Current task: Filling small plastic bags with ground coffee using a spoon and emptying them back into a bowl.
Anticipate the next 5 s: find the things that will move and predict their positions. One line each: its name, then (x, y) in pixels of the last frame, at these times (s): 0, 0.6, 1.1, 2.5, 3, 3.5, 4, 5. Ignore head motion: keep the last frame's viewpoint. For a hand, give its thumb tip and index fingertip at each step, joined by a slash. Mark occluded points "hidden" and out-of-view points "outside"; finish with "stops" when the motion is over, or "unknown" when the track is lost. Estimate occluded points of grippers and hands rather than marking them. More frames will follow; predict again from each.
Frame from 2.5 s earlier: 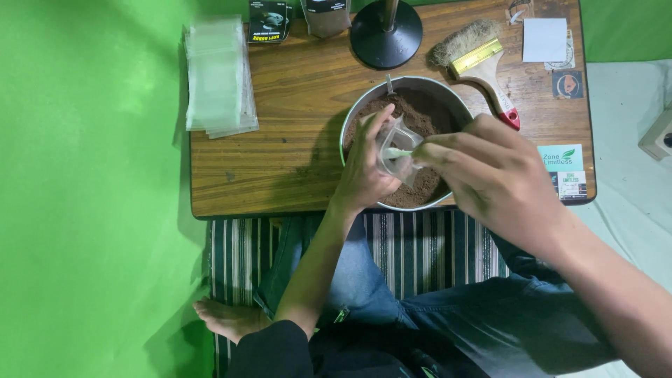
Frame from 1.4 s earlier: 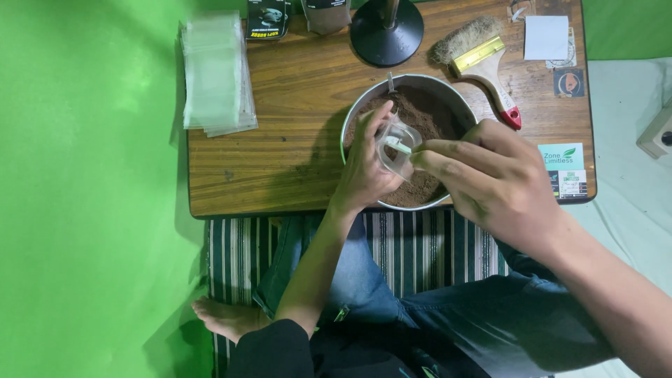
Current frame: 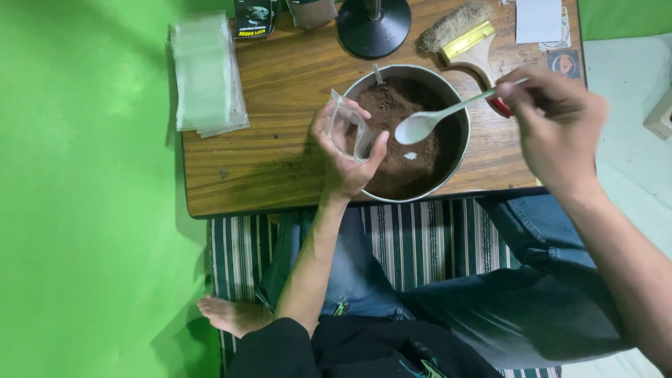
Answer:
clear plastic zip bag: (349, 129) (334, 141) (340, 138) (376, 135) (374, 135) (389, 129) (336, 120) (421, 119)
white plastic spoon: (446, 112) (395, 147) (392, 122) (442, 129) (468, 100) (430, 111) (465, 95) (477, 115)
left hand: (384, 138)/(334, 103) (380, 130)/(309, 114) (384, 125)/(313, 116) (404, 145)/(366, 101) (400, 141)/(364, 102) (411, 139)/(369, 96) (374, 140)/(343, 83) (434, 182)/(421, 101)
right hand: (501, 89)/(497, 80) (422, 139)/(415, 131) (417, 114)/(412, 107) (474, 115)/(471, 107) (521, 79)/(519, 71) (485, 110)/(481, 95) (517, 77)/(516, 68) (420, 175)/(420, 164)

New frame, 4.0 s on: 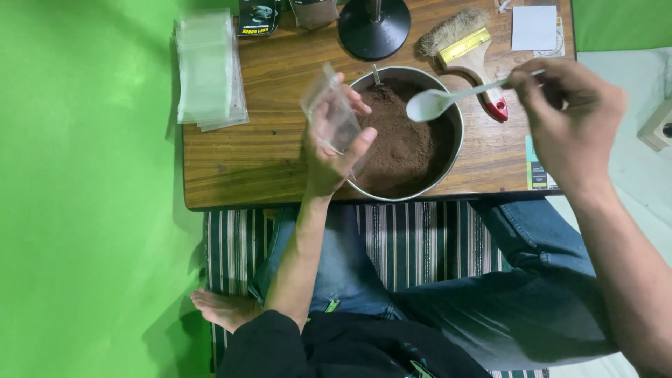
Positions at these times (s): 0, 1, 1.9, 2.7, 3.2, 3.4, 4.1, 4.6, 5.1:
clear plastic zip bag: (334, 116) (418, 117) (399, 111) (382, 113) (390, 113) (394, 114) (401, 115) (397, 116) (388, 115)
white plastic spoon: (462, 94) (473, 115) stops
left hand: (372, 137)/(342, 79) (429, 180)/(418, 99) (408, 166)/(400, 137) (389, 166)/(383, 152) (399, 161)/(396, 148) (397, 162)/(395, 148) (397, 158)/(398, 141) (401, 153)/(401, 135) (385, 149)/(387, 133)
right hand: (514, 78)/(514, 69) (417, 173)/(417, 163) (407, 158)/(404, 140) (408, 157)/(408, 144) (406, 164)/(403, 137) (410, 157)/(407, 134) (411, 153)/(408, 134) (408, 156)/(407, 134) (423, 139)/(416, 119)

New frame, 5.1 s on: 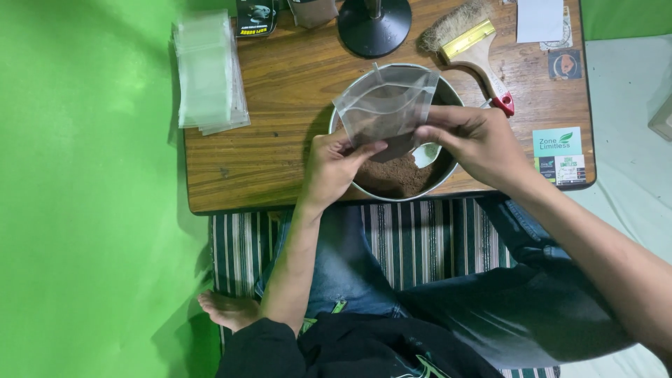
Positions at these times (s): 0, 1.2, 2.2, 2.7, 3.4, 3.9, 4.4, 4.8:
clear plastic zip bag: (385, 113) (390, 112) (381, 118) (392, 109) (406, 114) (402, 114) (403, 109) (362, 110)
left hand: (383, 147)/(385, 131) (402, 166)/(393, 145) (398, 164)/(387, 155) (393, 155)/(388, 151) (390, 155)/(391, 141) (398, 149)/(393, 126) (444, 152)/(359, 72) (390, 128)/(323, 74)
right hand: (422, 137)/(414, 116) (398, 164)/(395, 126) (401, 157)/(400, 144) (403, 157)/(399, 135) (407, 152)/(410, 139) (405, 144)/(409, 132) (397, 145)/(397, 137) (442, 114)/(452, 81)

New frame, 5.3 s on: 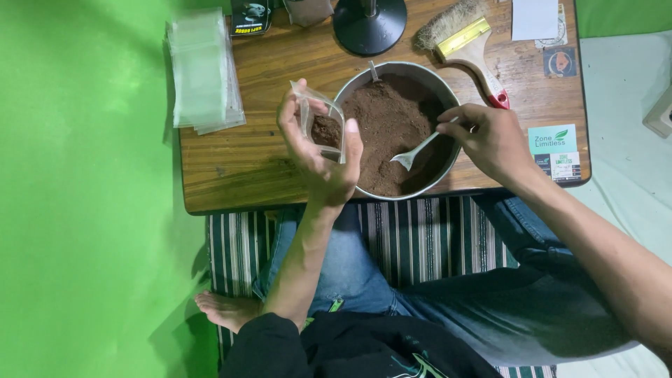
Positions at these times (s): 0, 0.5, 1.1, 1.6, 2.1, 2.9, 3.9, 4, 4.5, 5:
clear plastic zip bag: (321, 124) (341, 124) (365, 119) (376, 121) (303, 118) (330, 130) (398, 111) (393, 112) (347, 127) (335, 120)
white plastic spoon: (424, 144) (436, 127) (472, 86) (395, 113) (465, 79) (437, 122) (424, 100) (425, 100) (453, 105) (421, 133)
left hand: (352, 125)/(301, 87) (364, 125)/(316, 81) (378, 118)/(360, 76) (381, 126)/(364, 74) (332, 118)/(282, 70) (356, 134)/(310, 83) (402, 120)/(381, 63) (403, 123)/(380, 62) (348, 134)/(335, 54) (357, 136)/(339, 59)
right hand: (446, 128)/(443, 120) (475, 107)/(474, 106) (526, 62)/(531, 55) (429, 121)/(422, 114) (543, 63)/(564, 50) (477, 101)/(479, 93) (470, 97)/(469, 90) (473, 97)/(471, 98) (496, 86)/(499, 79) (451, 116)/(451, 109)

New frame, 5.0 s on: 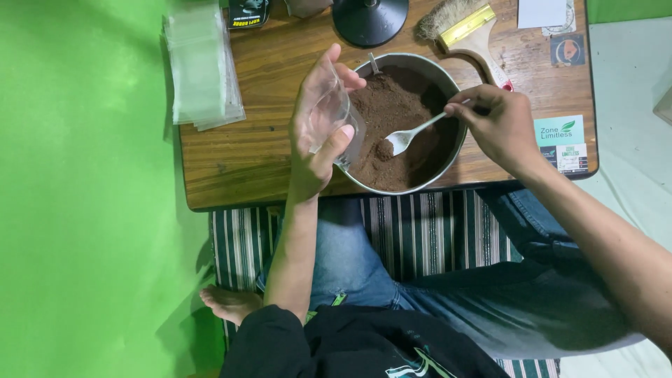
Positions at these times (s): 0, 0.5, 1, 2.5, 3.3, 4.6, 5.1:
clear plastic zip bag: (332, 116) (327, 114) (375, 107) (386, 138) (389, 134) (409, 144) (409, 129)
white plastic spoon: (421, 127) (424, 126) (493, 66) (394, 134) (386, 144) (410, 133) (418, 124)
left hand: (355, 132)/(335, 53) (351, 129)/(322, 56) (386, 124)/(373, 62) (403, 144)/(373, 88) (421, 139)/(364, 87) (418, 171)/(414, 126) (411, 155)/(406, 120)
right hand: (453, 109)/(452, 102) (457, 108)/(458, 103) (570, 37)/(588, 22) (427, 162)/(419, 160) (421, 162)/(402, 143) (432, 133)/(417, 113) (457, 140)/(437, 136)

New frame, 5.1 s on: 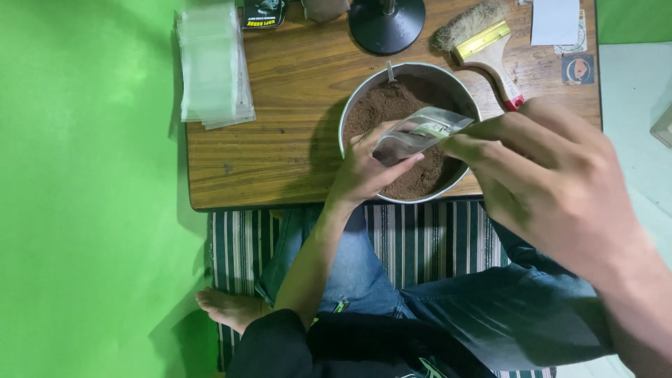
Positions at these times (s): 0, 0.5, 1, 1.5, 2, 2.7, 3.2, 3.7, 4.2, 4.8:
clear plastic zip bag: (418, 135) (423, 134) (421, 133) (411, 143) (404, 147) (400, 142) (405, 137) (409, 134) (410, 132) (415, 129)
white plastic spoon: (436, 131) (442, 129) (448, 124) (416, 144) (405, 154) (412, 141) (422, 136) (433, 132) (436, 127) (445, 120)
left hand: (418, 162)/(415, 126) (412, 153)/(413, 114) (418, 156)/(409, 108) (422, 169)/(417, 126) (422, 165)/(416, 116) (423, 157)/(412, 108) (413, 149)/(404, 107) (411, 153)/(402, 107) (424, 163)/(408, 106) (416, 162)/(420, 128)
right hand: (474, 150)/(455, 145) (496, 138)/(464, 128) (491, 123)/(478, 120) (461, 146)/(451, 146) (449, 145)/(427, 137) (432, 146)/(432, 136) (437, 132)/(447, 126) (453, 129)/(469, 125) (447, 122)/(442, 91) (454, 113)/(471, 124)

